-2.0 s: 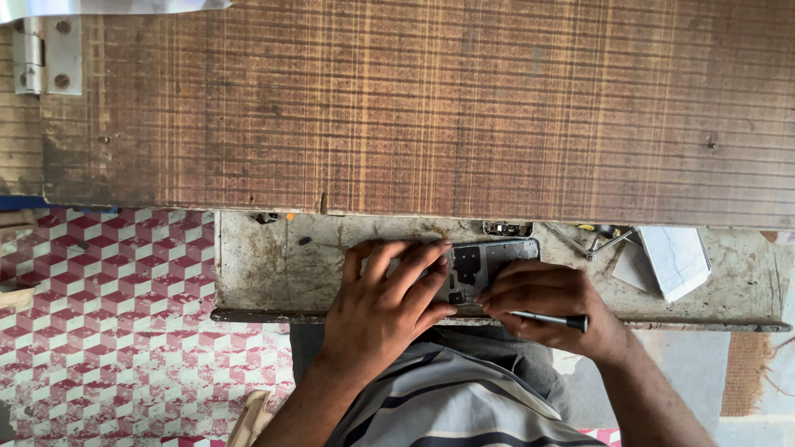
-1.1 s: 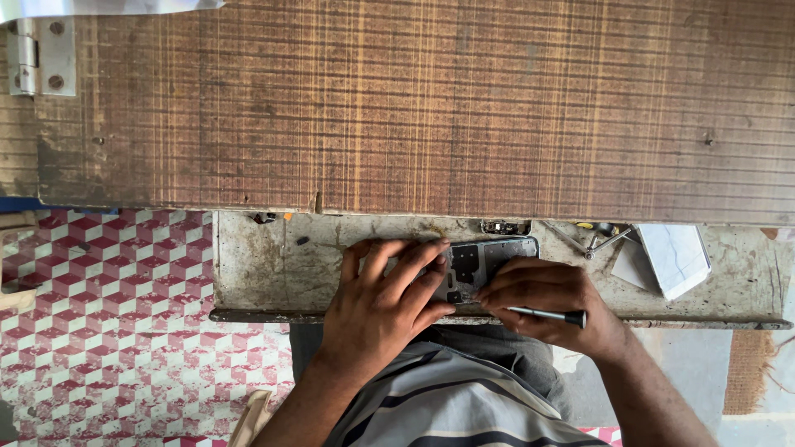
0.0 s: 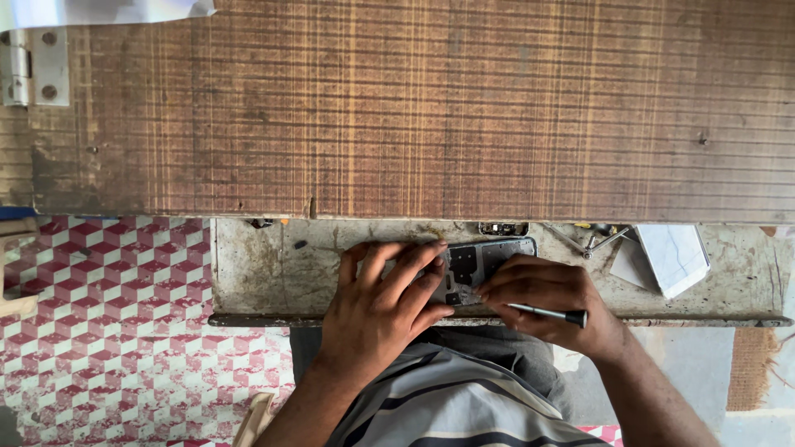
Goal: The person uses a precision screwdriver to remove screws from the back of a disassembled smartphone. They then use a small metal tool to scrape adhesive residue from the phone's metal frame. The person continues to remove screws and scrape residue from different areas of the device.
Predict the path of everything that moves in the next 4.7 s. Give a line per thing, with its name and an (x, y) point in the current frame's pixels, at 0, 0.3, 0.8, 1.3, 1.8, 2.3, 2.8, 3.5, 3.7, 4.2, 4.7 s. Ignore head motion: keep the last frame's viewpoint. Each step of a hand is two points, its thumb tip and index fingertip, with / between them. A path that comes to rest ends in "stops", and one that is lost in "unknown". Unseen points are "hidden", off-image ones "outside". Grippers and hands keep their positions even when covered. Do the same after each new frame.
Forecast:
right hand: (490, 316)/(488, 299) (490, 321)/(487, 303) (491, 316)/(489, 301) (489, 312)/(486, 296) (485, 314)/(482, 297) (487, 311)/(481, 288) (491, 321)/(480, 300) (490, 313)/(490, 298) (491, 314)/(491, 299) (490, 316)/(493, 307) (486, 325)/(488, 315)

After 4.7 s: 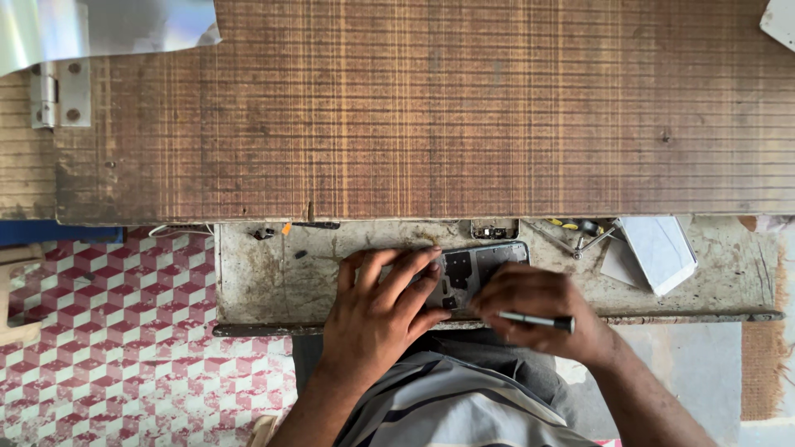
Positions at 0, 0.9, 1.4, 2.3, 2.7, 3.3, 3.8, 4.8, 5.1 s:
silver precision scraping tool with black cap: (522, 318) (495, 319) (579, 325) (597, 411) (659, 393) outside (639, 410) (661, 393) (657, 396)
left hand: (446, 322)/(430, 272) (431, 300)/(441, 254) (443, 299)/(446, 254) (440, 306)/(430, 290) (394, 344)/(390, 323) (388, 351)/(387, 334) (385, 346)/(388, 332) (395, 341)/(398, 329) (395, 335)/(399, 325)
right hand: (483, 324)/(484, 315) (483, 341)/(465, 314) (544, 333)/(544, 298) (584, 387)/(582, 370) (665, 359)/(644, 322) outside (633, 369)/(638, 350) (654, 355)/(669, 340) (651, 358)/(665, 339)

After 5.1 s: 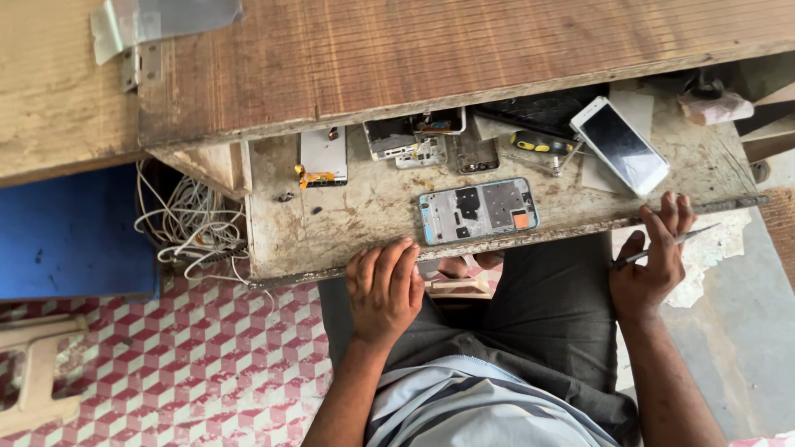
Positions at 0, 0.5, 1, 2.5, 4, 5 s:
silver precision scraping tool with black cap: (662, 245) (635, 236) hidden hidden hidden (545, 216)
left hand: (412, 261)/(413, 245) (410, 261)/(413, 241) (322, 309)/(306, 300) (347, 324)/(337, 328) (333, 300)/(324, 289) (442, 235)/(424, 195)
right hand: (648, 217)/(647, 182) (619, 208)/(632, 166) (553, 322)/(551, 311) (548, 256)/(539, 269) (559, 272)/(545, 298) (517, 220)/(522, 204)

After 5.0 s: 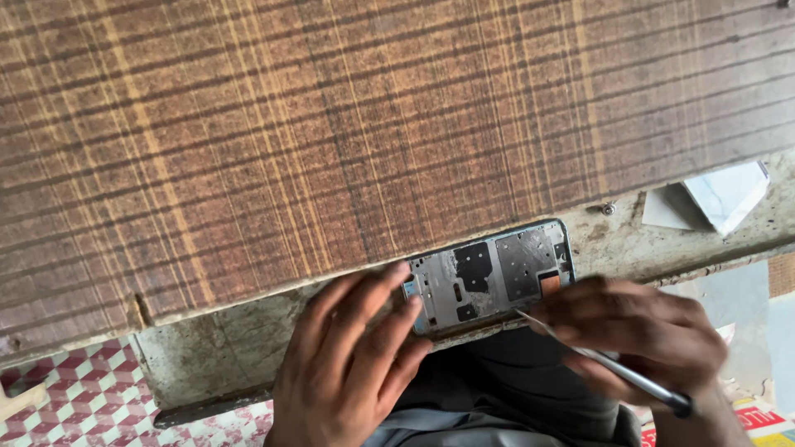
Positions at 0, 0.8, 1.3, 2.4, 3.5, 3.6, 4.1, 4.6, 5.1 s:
silver precision scraping tool with black cap: (602, 360) (596, 332) (612, 341) (576, 338) (599, 333) (592, 339) (601, 333) (590, 341) (590, 333)
disassembled smartphone metal frame: (487, 277) (484, 282) (499, 282) (517, 271) (518, 272) (519, 274) (516, 267) stops
left hand: (440, 351)/(411, 299) (436, 346)/(404, 267) (470, 323)/(473, 250) (468, 222)/(445, 202) (504, 238)/(491, 191) (501, 240)/(478, 195) (471, 270)/(478, 209) (479, 262)/(466, 198) (490, 250)/(456, 199)
right hand: (554, 349)/(563, 326) (545, 328)/(547, 308) (558, 325)/(562, 310) (532, 300)/(539, 304) (542, 288)/(548, 296) (537, 307)/(542, 312) (543, 296)/(549, 302) (530, 308)/(542, 319) (535, 295)/(540, 300)

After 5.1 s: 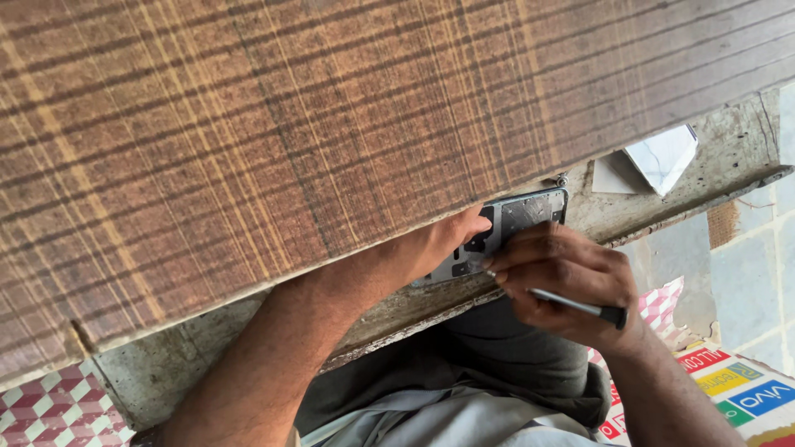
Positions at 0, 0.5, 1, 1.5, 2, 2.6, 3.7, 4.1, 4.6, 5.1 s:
left hand: (457, 230)/(420, 183) (463, 234)/(438, 169) (452, 233)/(416, 180) (468, 223)/(423, 169) (468, 215)/(412, 196) (474, 223)/(440, 183) (468, 217)/(417, 205) (471, 218)/(425, 193) (472, 217)/(421, 196) (471, 220)/(425, 205)

